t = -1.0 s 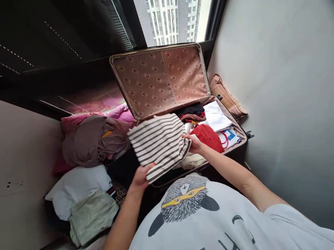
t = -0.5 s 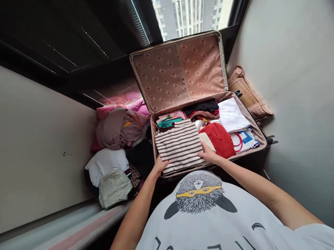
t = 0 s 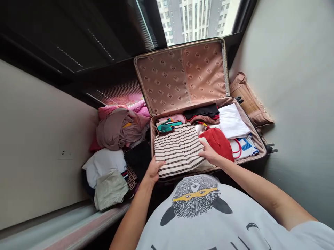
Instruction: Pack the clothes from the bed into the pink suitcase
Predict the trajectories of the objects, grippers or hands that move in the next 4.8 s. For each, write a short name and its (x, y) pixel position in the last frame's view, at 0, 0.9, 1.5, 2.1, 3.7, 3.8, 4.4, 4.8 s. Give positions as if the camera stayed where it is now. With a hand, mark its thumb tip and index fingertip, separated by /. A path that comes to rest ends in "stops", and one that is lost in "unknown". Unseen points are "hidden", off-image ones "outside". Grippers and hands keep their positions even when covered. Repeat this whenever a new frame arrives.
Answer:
black and white striped shirt: (178, 150) (224, 136) (226, 137) (224, 139) stops
lilac garment: (121, 128) (121, 128) (121, 128) (117, 128) hidden hidden (183, 112) (239, 82)
left hand: (167, 162)/(163, 152) (220, 154)/(220, 138) (220, 155)/(219, 145) (118, 144)/(112, 143) unknown
right hand: (200, 155)/(195, 141) (233, 145)/(233, 130) (228, 145)/(227, 135) (187, 161)/(184, 149) (168, 152)/(173, 128) (155, 147)/(165, 117) (188, 93)/(190, 92) (258, 66)/(261, 71)

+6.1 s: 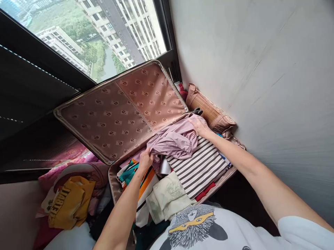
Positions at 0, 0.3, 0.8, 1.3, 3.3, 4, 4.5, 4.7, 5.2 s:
pale gray-green garment: hidden hidden hidden hidden hidden (91, 227) (148, 216) (154, 209) (154, 213)
left hand: (153, 153)/(154, 151) (157, 153)/(156, 147) (171, 148)/(169, 136) (164, 151)/(160, 137) unknown
right hand: (193, 129)/(189, 124) (189, 125)/(185, 123) (188, 148)/(182, 143) (193, 130)/(188, 123) (175, 187)/(174, 176) (186, 181)/(185, 176) (168, 217)/(158, 210) (172, 218)/(153, 210) (170, 217)/(156, 208)

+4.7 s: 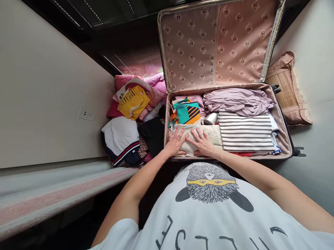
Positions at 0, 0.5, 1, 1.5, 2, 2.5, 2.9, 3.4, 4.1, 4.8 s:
black folded pants: (153, 135) (153, 135) (153, 138) (134, 146) (198, 128) (220, 116) (221, 115) (218, 117) stops
left hand: (185, 152)/(188, 135) (179, 147)/(180, 138) (158, 146)/(156, 146) (128, 149)/(127, 137) (164, 126)/(176, 116) (203, 105)/(203, 92) (211, 125)/(208, 112) (178, 124)/(173, 116) (131, 146)/(121, 141) (137, 127)/(130, 122)
right hand: (195, 153)/(187, 138) (197, 150)/(191, 138) (203, 147)/(200, 137) (193, 144)/(193, 135) (241, 114)/(221, 115) (255, 103)/(267, 91) (220, 119)/(223, 109) (221, 118)/(226, 108) (220, 118)/(228, 110) (216, 123)/(221, 115)

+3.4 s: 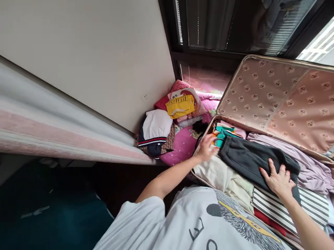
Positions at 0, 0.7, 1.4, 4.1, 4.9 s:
yellow lettered shirt: (180, 106) (180, 106) (180, 106) (231, 147) (273, 203)
left hand: (215, 147)/(214, 137) (158, 139)/(154, 130) (174, 128)/(171, 121) (229, 140)/(230, 137) (266, 203)/(259, 190)
right hand: (262, 167)/(270, 160) (261, 166)/(272, 164) (255, 169)/(263, 164) (232, 188)/(232, 160) (295, 228)/(294, 218)

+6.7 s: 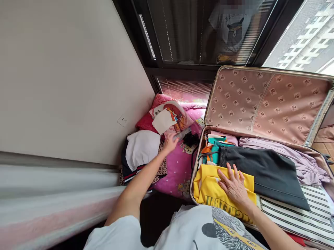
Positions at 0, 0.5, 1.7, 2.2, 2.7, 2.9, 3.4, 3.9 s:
white garment with colorful print: (164, 120) (166, 120) hidden (215, 155) (216, 158) (210, 153) (213, 153) (218, 160)
left hand: (178, 139)/(178, 133) (163, 120)/(159, 115) unknown
right hand: (221, 180)/(218, 171) (220, 182)/(218, 174) (256, 166)/(254, 163) unknown

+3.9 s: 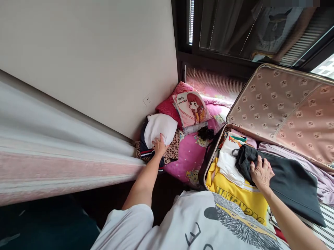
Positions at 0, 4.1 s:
white and navy jacket with striped trim: (158, 135) (331, 147)

